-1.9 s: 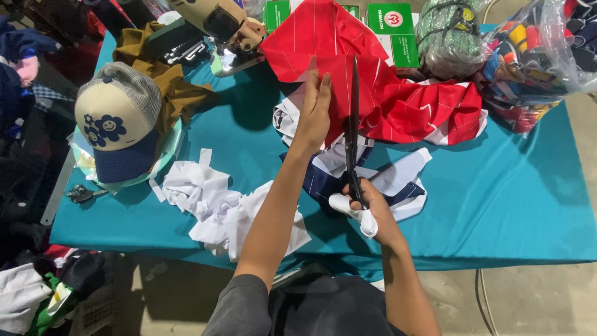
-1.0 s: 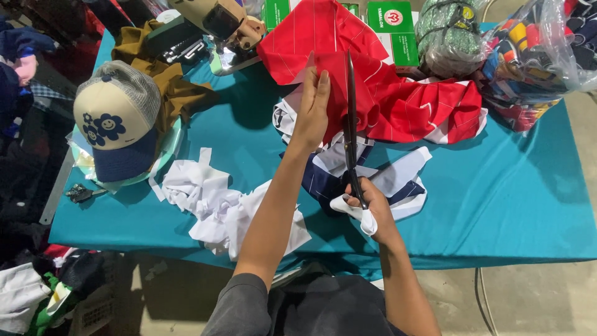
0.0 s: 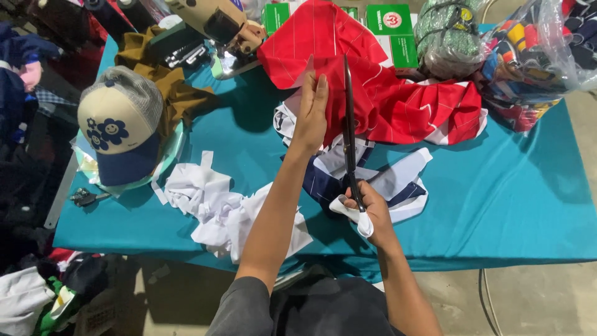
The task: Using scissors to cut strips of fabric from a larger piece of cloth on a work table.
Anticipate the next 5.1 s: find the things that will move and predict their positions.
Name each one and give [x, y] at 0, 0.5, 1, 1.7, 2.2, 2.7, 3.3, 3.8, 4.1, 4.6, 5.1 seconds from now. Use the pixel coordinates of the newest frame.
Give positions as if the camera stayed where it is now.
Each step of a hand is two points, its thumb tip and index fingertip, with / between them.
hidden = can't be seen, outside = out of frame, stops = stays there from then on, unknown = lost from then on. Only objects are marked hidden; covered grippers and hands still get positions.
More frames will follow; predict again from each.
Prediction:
large black scissors with cloth-wrapped handle: [349, 149] [348, 147] [367, 192] [378, 189] [354, 188] [345, 168] [347, 149] [346, 146] [346, 146] [344, 147] [352, 173]
left hand: [324, 79]/[338, 80] [322, 79]/[334, 78] [296, 83]/[314, 82] [312, 32]/[318, 44] [326, 81]/[331, 92] [317, 85]/[328, 81] [322, 93]/[340, 93] [325, 92]/[343, 94] [318, 93]/[338, 94] [321, 96]/[337, 96] [326, 96]/[340, 96]
right hand: [341, 196]/[346, 196] [340, 195]/[344, 197] [387, 246]/[374, 243] [404, 245]/[373, 233] [381, 247]/[353, 232] [356, 231]/[340, 209] [353, 206]/[341, 188] [342, 197]/[342, 189] [341, 194]/[341, 189] [341, 193]/[341, 191] [347, 223]/[348, 215]

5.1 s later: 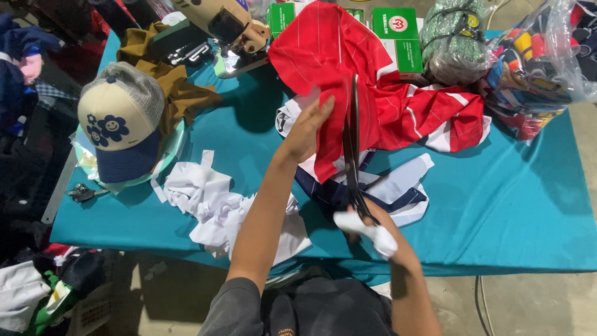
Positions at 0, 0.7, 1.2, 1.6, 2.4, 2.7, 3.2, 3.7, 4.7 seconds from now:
large black scissors with cloth-wrapped handle: [353, 177] [382, 204] [360, 209] [359, 202] [347, 162] [345, 166] stops
left hand: [329, 98]/[343, 98] [320, 75]/[345, 84] [322, 83]/[335, 82] [324, 92]/[335, 89] [334, 110]/[343, 106] [329, 103]/[338, 95] [323, 88]/[333, 92] [316, 82]/[331, 90] [328, 96]/[343, 105]
right hand: [346, 227]/[346, 219] [412, 267]/[378, 252] [376, 265]/[360, 255] [376, 259]/[356, 245] [354, 217]/[340, 203] [351, 220]/[340, 207] [351, 221]/[339, 206] [347, 214]/[344, 208] [344, 218]/[345, 207]

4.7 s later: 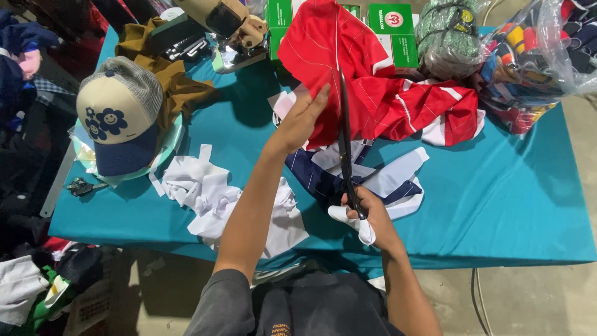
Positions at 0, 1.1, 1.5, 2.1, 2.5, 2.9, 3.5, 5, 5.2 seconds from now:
large black scissors with cloth-wrapped handle: [345, 159] [372, 188] [384, 184] [378, 185] stops
red fabric with white stripes: [367, 86] [367, 90] [369, 88] [363, 108] [391, 65] [393, 104] [401, 104] [380, 99] [389, 111]
left hand: [325, 90]/[340, 100] [311, 85]/[306, 92] [333, 72]/[330, 61] [317, 113]/[307, 90] [351, 57]/[339, 37] [357, 114]/[364, 104] [375, 157]/[384, 146] [347, 112]/[337, 106] [333, 111]/[334, 110]
right hand: [341, 210]/[342, 200] [378, 232]/[384, 212] [404, 204]/[411, 180] [415, 138]/[400, 128] [453, 101]/[458, 77] [402, 109]/[409, 99] [394, 50]/[386, 49] [413, 77]/[413, 76] [394, 120]/[395, 116]

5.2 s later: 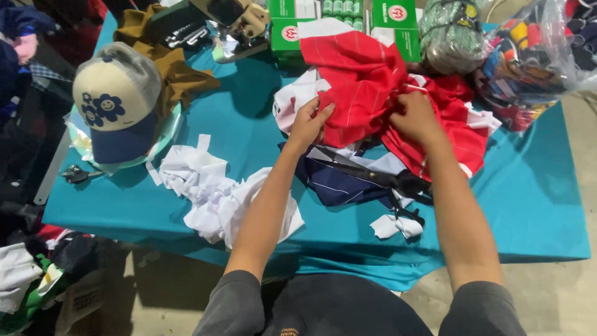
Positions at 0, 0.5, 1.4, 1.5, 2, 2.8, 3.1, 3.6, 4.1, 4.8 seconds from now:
left hand: [333, 104]/[334, 102] [351, 108]/[341, 133] [352, 109]/[342, 131] [350, 112]/[341, 132] [352, 109]/[343, 133] [351, 110]/[344, 129] stops

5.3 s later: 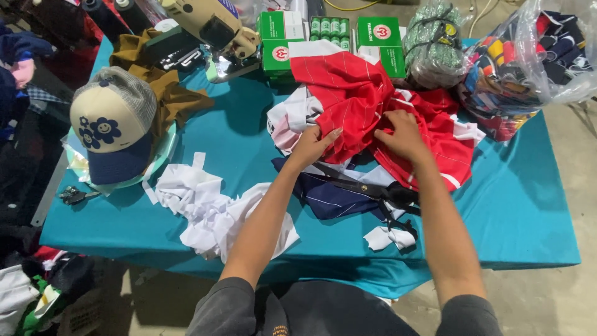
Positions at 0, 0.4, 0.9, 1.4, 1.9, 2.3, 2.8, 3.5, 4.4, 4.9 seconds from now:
left hand: [343, 130]/[340, 134] [313, 105]/[317, 104] [323, 87]/[317, 74] [314, 109]/[314, 111] [314, 113]/[317, 108] [313, 113]/[316, 108] [313, 114]/[316, 110] [315, 114]/[319, 109] [320, 95]/[319, 94] [331, 108]/[317, 75]
right hand: [375, 134]/[384, 117] [393, 214]/[391, 198] [394, 222]/[387, 195] [396, 225]/[387, 195] [397, 223]/[386, 194] [395, 225]/[386, 195] [396, 225]/[385, 193] [399, 227]/[390, 194] [404, 244]/[389, 216] [378, 239]/[355, 211]

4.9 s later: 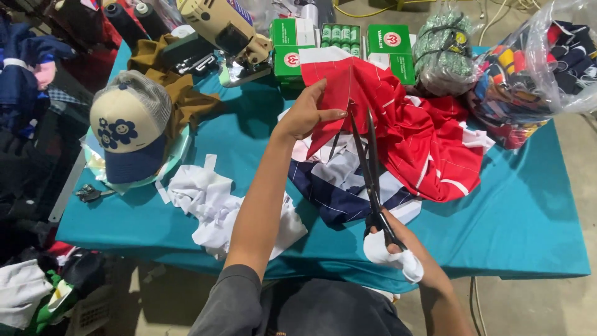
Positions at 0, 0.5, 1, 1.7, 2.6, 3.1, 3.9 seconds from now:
large black scissors with cloth-wrapped handle: [372, 189] [365, 152] [349, 147] [345, 151] [358, 144] [357, 142] [355, 150]
left hand: [344, 112]/[330, 79] [354, 140]/[355, 89] [348, 85]/[346, 112] [349, 76]/[352, 91] [349, 52]/[366, 63] [346, 54]/[364, 59] [348, 65]/[366, 80]
right hand: [390, 242]/[366, 214] [372, 206]/[361, 179] [344, 194]/[342, 176] [336, 191]/[332, 181] [351, 194]/[347, 169] [344, 190]/[350, 167] [342, 196]/[345, 184]

